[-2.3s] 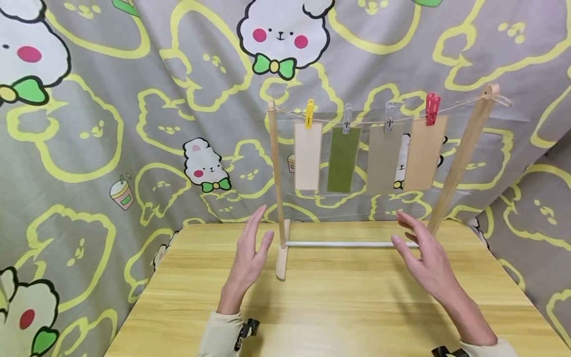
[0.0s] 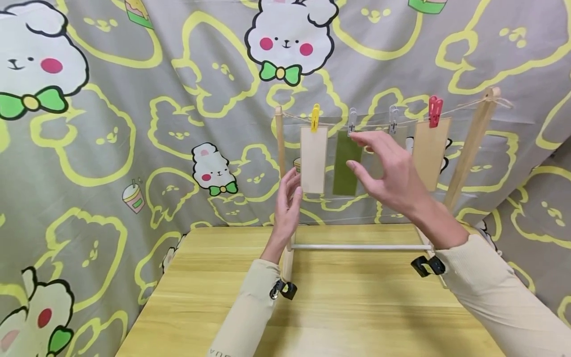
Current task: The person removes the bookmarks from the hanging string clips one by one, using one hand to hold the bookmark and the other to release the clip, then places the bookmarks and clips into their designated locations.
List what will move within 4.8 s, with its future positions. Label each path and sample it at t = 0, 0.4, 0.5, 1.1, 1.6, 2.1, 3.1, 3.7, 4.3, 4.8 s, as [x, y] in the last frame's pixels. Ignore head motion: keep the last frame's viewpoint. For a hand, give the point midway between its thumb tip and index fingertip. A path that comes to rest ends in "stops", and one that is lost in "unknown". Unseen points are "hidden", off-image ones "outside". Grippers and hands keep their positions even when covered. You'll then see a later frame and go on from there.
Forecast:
cream white bookmark: [313, 160] [313, 160] [313, 160] [315, 164] [315, 165] [313, 165] [312, 166] [311, 166] [310, 169] [307, 178]
left hand: [298, 179] [302, 178] [302, 177] [306, 184] [304, 185] [304, 185] [305, 187] [302, 187] [302, 191] [300, 200]
right hand: [351, 149] [343, 134] [340, 129] [329, 111] [321, 105] [315, 103] [314, 105] [316, 93] [320, 93] [327, 97]

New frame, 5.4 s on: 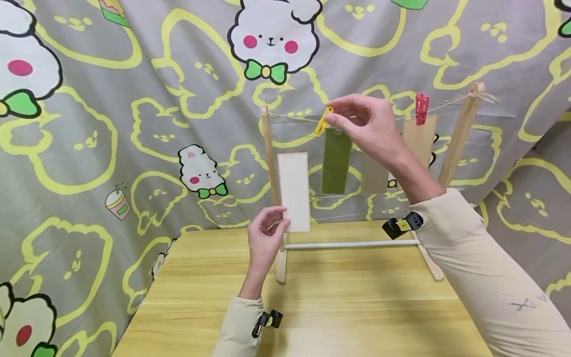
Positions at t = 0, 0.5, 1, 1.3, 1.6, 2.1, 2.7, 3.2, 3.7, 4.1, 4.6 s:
cream white bookmark: [294, 192] [292, 201] [285, 206] [280, 212] [275, 215] [259, 217] [255, 220] [255, 221] [255, 221] [252, 222] [253, 225]
yellow clothespin: [324, 121] [329, 143] [335, 165] [337, 178] [339, 186] [353, 205] [353, 218] [347, 225] [347, 227] [345, 234] [341, 237]
left hand: [288, 216] [285, 225] [277, 230] [272, 236] [267, 239] [253, 240] [249, 242] [248, 244] stops
right hand: [327, 111] [335, 134] [342, 159] [344, 173] [348, 183] [364, 200] [364, 214] [358, 221] [355, 222] [350, 225] [345, 227]

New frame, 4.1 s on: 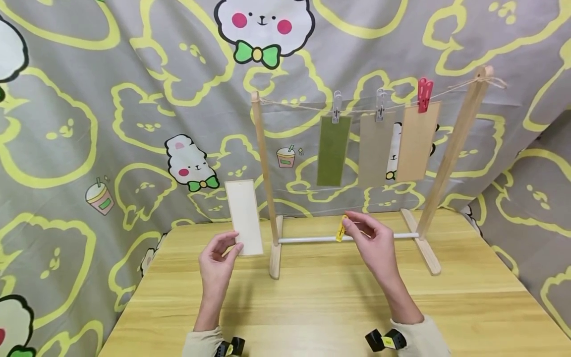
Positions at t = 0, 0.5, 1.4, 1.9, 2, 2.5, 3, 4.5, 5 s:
cream white bookmark: [244, 217] [245, 221] [244, 229] [245, 232] [245, 233] [248, 235] [245, 242] [251, 262] [251, 264]
yellow clothespin: [342, 229] [338, 232] [322, 239] [314, 240] [312, 240] [312, 241] [309, 244] [294, 262] [291, 261]
left hand: [238, 241] [238, 243] [237, 248] [237, 251] [237, 251] [237, 252] [236, 258] [241, 276] [241, 279]
right hand: [346, 220] [342, 223] [325, 229] [315, 231] [313, 231] [311, 231] [307, 235] [292, 252] [291, 253]

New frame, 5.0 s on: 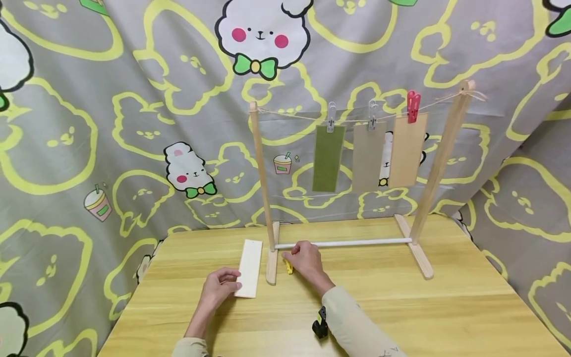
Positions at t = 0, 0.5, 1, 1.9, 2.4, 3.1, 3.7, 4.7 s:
left hand: [238, 284] [240, 288] [241, 286] [239, 278] [247, 269] [257, 253] [274, 243] [289, 216]
right hand: [287, 257] [286, 259] [287, 259] [290, 256] [291, 254] [296, 250] [306, 239] [333, 217]

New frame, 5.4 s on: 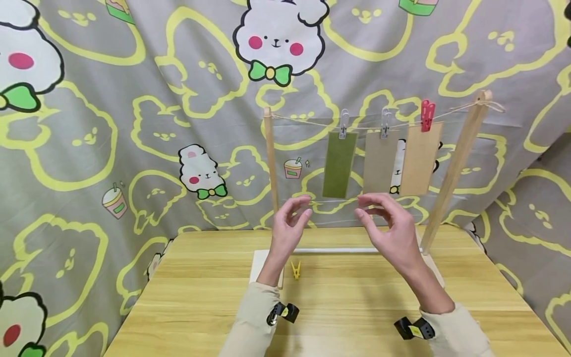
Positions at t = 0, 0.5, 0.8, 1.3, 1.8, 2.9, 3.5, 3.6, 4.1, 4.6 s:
left hand: [311, 205] [315, 200] [315, 196] [316, 188] [317, 185] [324, 187] [332, 190] [333, 190] [331, 195] [328, 195]
right hand: [359, 209] [366, 194] [367, 187] [371, 181] [369, 164] [357, 126] [347, 115] [347, 115] [346, 110] [346, 108]

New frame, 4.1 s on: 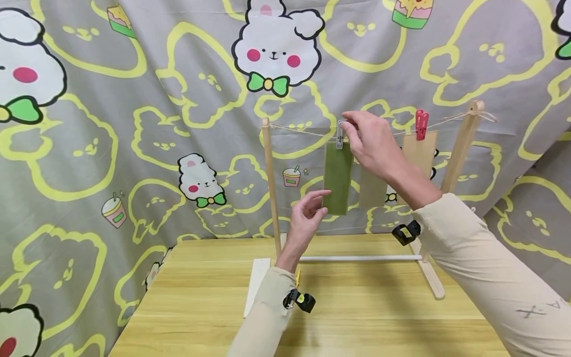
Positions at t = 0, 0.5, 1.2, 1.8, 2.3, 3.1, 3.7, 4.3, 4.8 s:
green bookmark: [336, 178] [336, 178] [334, 178] [333, 179] [329, 183] [320, 189] [311, 194] [299, 202] [285, 206]
clear clothespin: [340, 135] [339, 134] [338, 134] [343, 118] [346, 114] [356, 131] [362, 148] [371, 166] [373, 180]
left hand: [329, 202] [326, 202] [324, 203] [323, 203] [320, 207] [311, 215] [302, 220] [292, 229] [278, 234]
right hand: [342, 120] [342, 118] [341, 118] [346, 101] [349, 99] [359, 119] [368, 138] [379, 157] [383, 173]

